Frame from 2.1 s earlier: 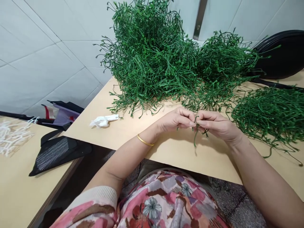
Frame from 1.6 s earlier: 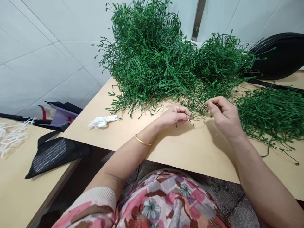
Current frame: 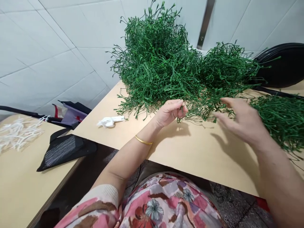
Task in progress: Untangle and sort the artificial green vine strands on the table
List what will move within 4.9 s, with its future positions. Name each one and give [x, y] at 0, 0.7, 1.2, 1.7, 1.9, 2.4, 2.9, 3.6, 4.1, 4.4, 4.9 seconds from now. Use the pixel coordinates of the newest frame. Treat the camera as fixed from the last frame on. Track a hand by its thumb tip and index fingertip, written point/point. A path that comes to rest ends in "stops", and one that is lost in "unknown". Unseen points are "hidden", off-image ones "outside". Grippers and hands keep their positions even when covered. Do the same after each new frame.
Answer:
long green vine strand: [181, 118] [188, 130] [185, 129] [184, 139] [193, 144] [211, 161] [239, 142] [231, 139] [206, 147] [201, 143] [203, 151]
small tangled green vine clump: hidden [197, 108] [197, 108] [190, 112] [193, 116] [204, 124] [219, 122] [214, 114] [205, 115] stops
left hand: [185, 99]/[185, 111] [187, 118]/[184, 121] [184, 112]/[184, 114] [186, 123]/[183, 125] [192, 136]/[188, 137] [208, 153]/[202, 148] [191, 109]/[191, 107] [194, 117]/[198, 114] [212, 135]/[208, 137] [206, 138]/[201, 136] [199, 133]/[200, 135]
right hand: [214, 114]/[218, 101] [205, 118]/[205, 105] [190, 124]/[186, 117] [198, 119]/[191, 115] [203, 122]/[198, 120] [204, 136]/[205, 135] [232, 131]/[235, 138] [226, 125]/[226, 130] [213, 143]/[207, 130] [201, 150]/[196, 134] [214, 153]/[211, 150]

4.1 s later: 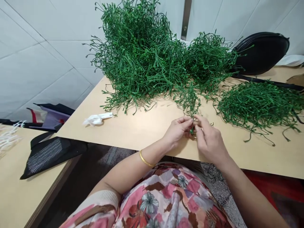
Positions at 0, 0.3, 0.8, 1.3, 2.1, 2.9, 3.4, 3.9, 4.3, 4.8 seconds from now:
long green vine strand: [192, 132] [188, 129] [190, 137] [186, 147] [193, 136] [194, 129] [183, 136] [189, 137] [192, 133] [194, 132]
small tangled green vine clump: [189, 103] [188, 103] [188, 105] [188, 104] [193, 96] stops
left hand: [196, 120]/[194, 123] [192, 124]/[188, 124] [186, 121]/[187, 122] [189, 121]/[187, 126] [194, 115]/[189, 118] [193, 114]/[186, 116] [192, 119]/[194, 116] [192, 116]/[189, 116] [192, 115]/[185, 115] [192, 114]/[185, 115]
right hand: [197, 128]/[192, 117] [188, 135]/[183, 122] [199, 137]/[197, 134] [192, 127]/[190, 123] [194, 120]/[194, 123] [191, 119]/[191, 119] [197, 118]/[195, 119] [194, 121]/[192, 119] [191, 120]/[189, 121] [190, 120]/[189, 123]

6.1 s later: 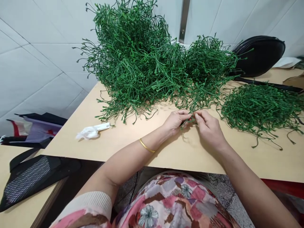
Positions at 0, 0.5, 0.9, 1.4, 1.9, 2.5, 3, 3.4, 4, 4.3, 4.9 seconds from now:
long green vine strand: [186, 123] [193, 143] [177, 131] [191, 141] [190, 142] [189, 136] [190, 139] [191, 134] [201, 130] [195, 130] [193, 132]
left hand: [194, 116]/[190, 117] [195, 117]/[189, 117] [191, 113]/[184, 113] [193, 116]/[190, 114] [194, 117]/[191, 118] [193, 114]/[188, 117] [192, 113]/[189, 116] [195, 117]/[190, 118] [193, 112]/[189, 113] [192, 110]/[188, 113] [189, 110]/[187, 112]
right hand: [195, 116]/[192, 118] [192, 121]/[192, 123] [179, 139]/[182, 146] [245, 104]/[247, 97] [194, 118]/[193, 118] [189, 123]/[188, 124] [192, 124]/[193, 131] [195, 120]/[196, 129] [194, 114]/[197, 119] [191, 113]/[191, 117] [187, 117]/[193, 125]

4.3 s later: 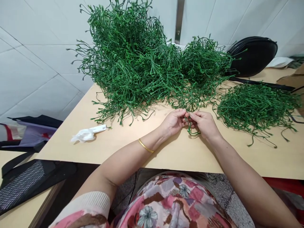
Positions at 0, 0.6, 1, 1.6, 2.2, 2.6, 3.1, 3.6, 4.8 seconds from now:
long green vine strand: [191, 130] [190, 133] [185, 136] [183, 132] [184, 133] [185, 139] [184, 140] [183, 137] [186, 133]
left hand: [188, 110]/[185, 114] [185, 110]/[184, 113] [189, 113]/[184, 118] [183, 105]/[177, 111] [184, 109]/[183, 112] [189, 113]/[184, 113] [189, 113]/[184, 114] [186, 117]/[186, 120] [182, 120]/[183, 124]
right hand: [187, 113]/[188, 117] [184, 118]/[190, 125] [189, 123]/[197, 130] [202, 119]/[204, 126] [262, 99]/[253, 99] [225, 110]/[215, 106] [198, 112]/[194, 114] [186, 109]/[192, 109] [201, 81]/[203, 85]

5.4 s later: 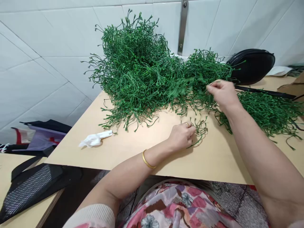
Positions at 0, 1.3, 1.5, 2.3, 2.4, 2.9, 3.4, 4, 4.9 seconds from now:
long green vine strand: [194, 143] [186, 177] [181, 183] [181, 140] [178, 140] [178, 142] [175, 140] [178, 148] [180, 148]
branched green vine sprig: [200, 127] [194, 139] [192, 142] [192, 115] [187, 117] [183, 121] stops
left hand: [189, 135]/[191, 138] [189, 137]/[185, 140] [188, 143]/[185, 147] [181, 115]/[179, 115] [181, 116]/[178, 115] [182, 118]/[180, 118] [177, 113]/[173, 113] [183, 117]/[180, 118] [183, 117]/[180, 116]
right hand: [206, 87]/[207, 89] [201, 157]/[197, 148] [198, 147]/[192, 137] [202, 115]/[196, 108] [197, 121]/[188, 115] [187, 123]/[183, 120] [194, 119]/[192, 122] [186, 120]/[183, 122] [183, 118]/[181, 124]

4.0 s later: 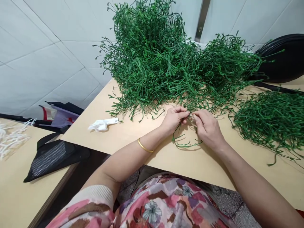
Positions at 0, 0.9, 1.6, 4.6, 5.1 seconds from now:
long green vine strand: [181, 145] [183, 146] [181, 147] [181, 139] [182, 139]
left hand: [191, 113]/[188, 114] [191, 113]/[188, 112] [189, 112]/[187, 114] [186, 109]/[183, 109] [186, 110]/[185, 111]
right hand: [194, 117]/[190, 118] [191, 114]/[188, 120] [189, 121]/[188, 127] unknown

